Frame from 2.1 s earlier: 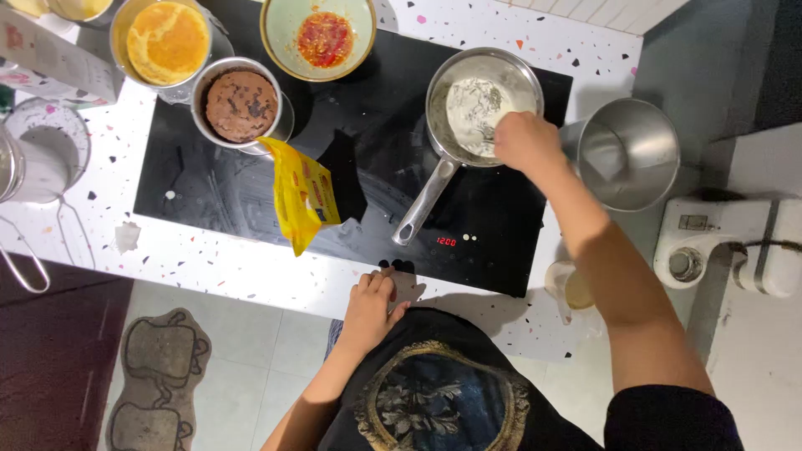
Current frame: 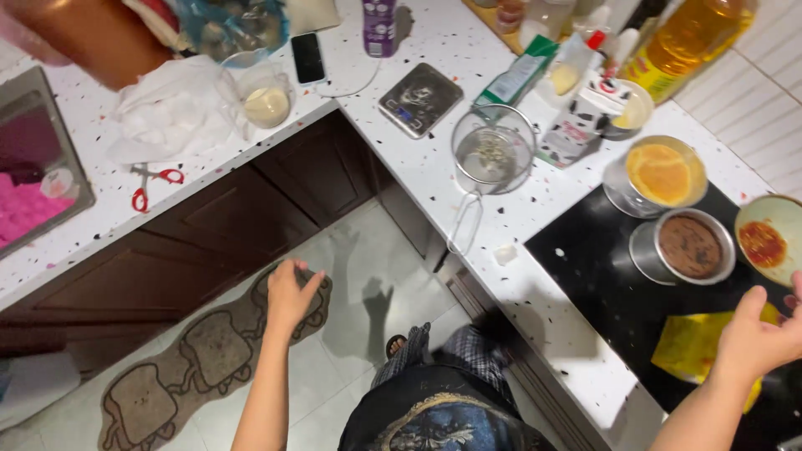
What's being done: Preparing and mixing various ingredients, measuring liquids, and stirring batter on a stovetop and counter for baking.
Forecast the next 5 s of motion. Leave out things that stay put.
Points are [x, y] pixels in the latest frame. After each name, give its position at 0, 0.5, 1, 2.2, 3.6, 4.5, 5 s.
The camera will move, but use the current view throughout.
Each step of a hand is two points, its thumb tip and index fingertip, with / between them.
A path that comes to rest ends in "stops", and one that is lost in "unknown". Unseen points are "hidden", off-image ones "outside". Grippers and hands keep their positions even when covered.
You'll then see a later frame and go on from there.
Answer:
clear plastic measuring jug: [263, 94] [228, 92] [251, 47] [337, 64] [337, 8] stops
left hand: [318, 274]/[304, 272] [248, 132]/[206, 129] [264, 99]/[245, 101] [333, 109]/[332, 71] [317, 85]/[299, 48] [264, 146]/[259, 124] [272, 139]/[268, 118]
right hand: [763, 295]/[795, 279] [557, 137]/[563, 120] [306, 103]/[321, 109] outside [317, 154]/[320, 159] [317, 165]/[331, 155] [322, 179]/[343, 174]

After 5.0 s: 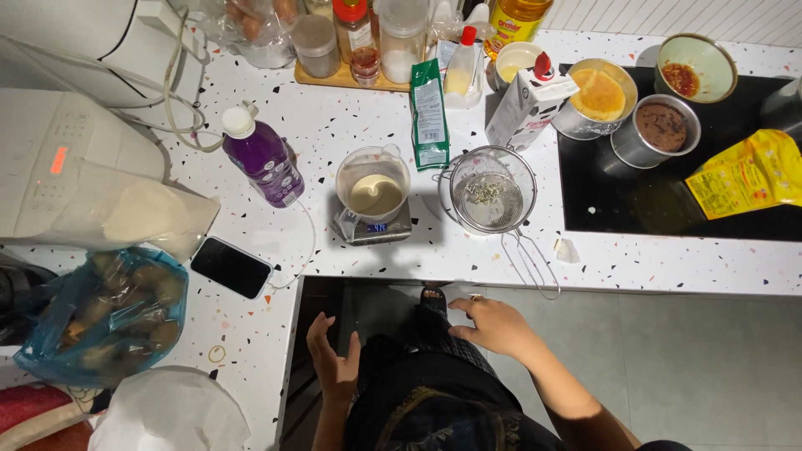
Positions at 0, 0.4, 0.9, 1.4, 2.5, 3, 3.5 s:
clear plastic bag of shallots: hidden hidden hidden [260, 2] [268, 11] [281, 0] hidden
left hand: [352, 334]/[335, 321] [332, 301]/[315, 291] [225, 82]/[198, 55] [282, 25]/outside [303, 72]/[284, 40] outside unknown
right hand: [450, 331]/[450, 307] [457, 323]/[455, 296] [455, 295]/[453, 272] [478, 296]/[483, 279] [471, 282]/[481, 269] [477, 289]/[487, 279] [477, 292]/[488, 283]

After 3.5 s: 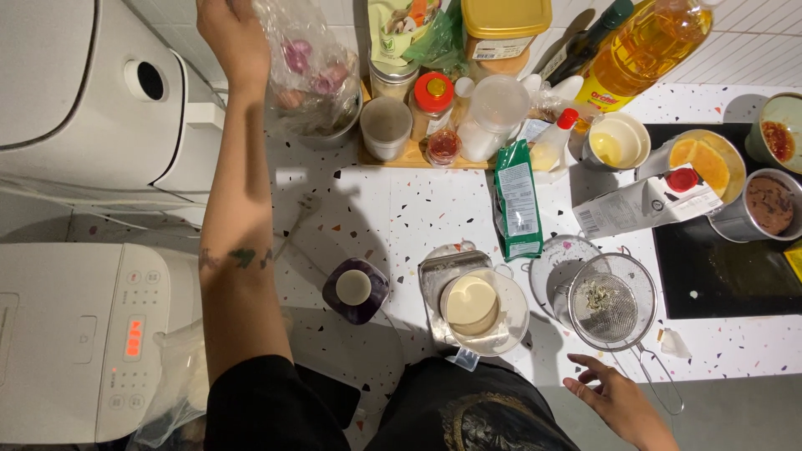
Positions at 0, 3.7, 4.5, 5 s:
right hand: [566, 381]/[569, 361] outside outside outside

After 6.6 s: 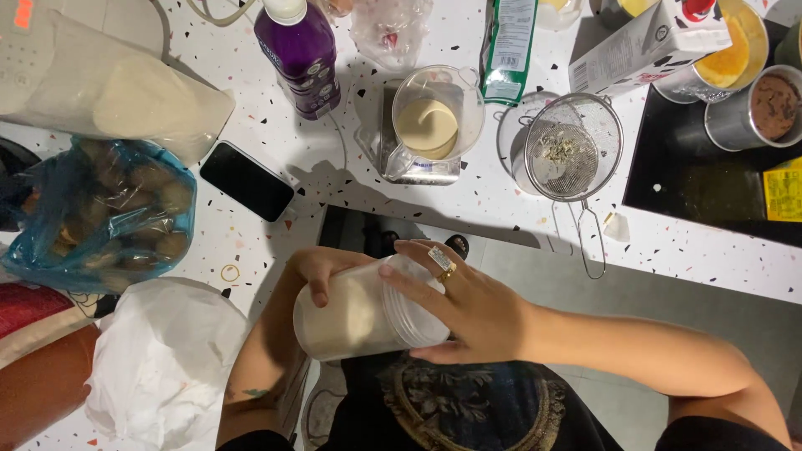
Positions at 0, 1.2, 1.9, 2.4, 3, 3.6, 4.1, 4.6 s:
clear plastic jar of sugar: [355, 311] [324, 140] [390, 89] [379, 87] stops
translucent plastic jar lid: [415, 301] [410, 220] [467, 252] [464, 256] stops
left hand: [329, 304]/[397, 297] [325, 218]/[302, 88] [361, 138]/[401, 39] [350, 134]/[391, 41] [344, 125]/[392, 38] stops
right hand: [408, 350]/[388, 272] [403, 253]/[401, 197] [447, 271]/[467, 232] stops

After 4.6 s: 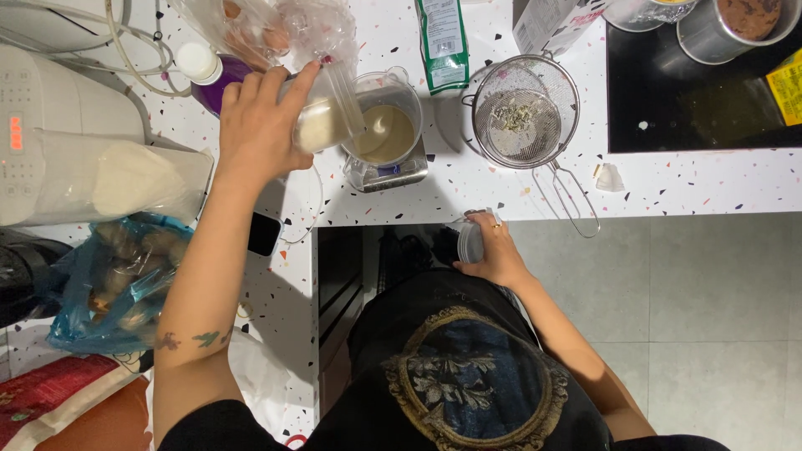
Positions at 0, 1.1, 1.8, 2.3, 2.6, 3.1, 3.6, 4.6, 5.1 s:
clear plastic measuring jug: [385, 120] [385, 120] [385, 120] [385, 120] [385, 120] [385, 120] [385, 120] [385, 120] [519, 136]
clear plastic jar of sugar: [323, 114] [331, 116] [334, 118] [330, 117] [334, 119] [331, 115] [390, 176] [493, 207] [499, 210]
translucent plastic jar lid: [470, 242] [467, 242] [467, 242] [468, 242] [468, 240] [469, 241] [505, 209] [504, 204] [491, 206]
left hand: [304, 164]/[313, 64] [309, 169]/[317, 65] [312, 172]/[322, 67] [308, 172]/[318, 69] [313, 174]/[324, 68] [313, 174]/[312, 66] [352, 141]/[391, 148] [400, 192]/[347, 176] unknown
right hand: [456, 267]/[466, 219] [454, 269]/[464, 220] [454, 267]/[464, 218] [455, 266]/[465, 219] [454, 265]/[465, 218] [455, 265]/[467, 217] [489, 240]/[518, 179] [453, 244]/[472, 180] outside

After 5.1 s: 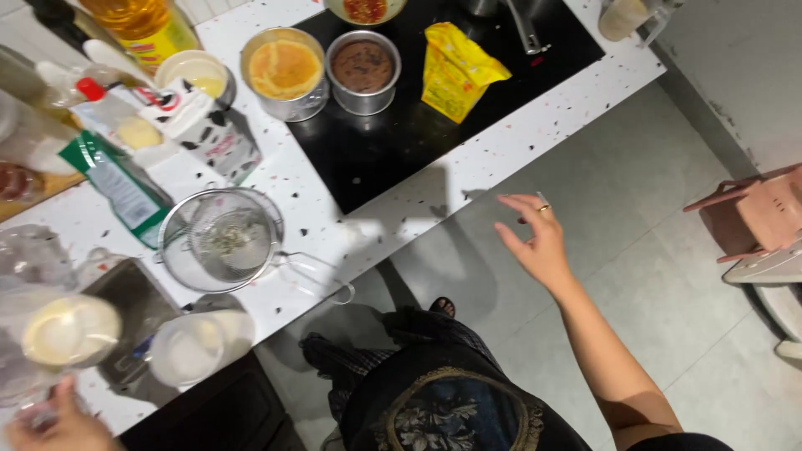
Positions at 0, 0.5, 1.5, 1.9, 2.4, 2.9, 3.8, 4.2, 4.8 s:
clear plastic measuring jug: [203, 267] [320, 209] [498, 147] [497, 136] [528, 80] stops
steel saucepan with long handle: hidden outside outside outside outside [481, 3] [488, 6] stops
right hand: [498, 224]/[499, 201] [543, 61]/[547, 51] outside outside outside outside outside outside outside

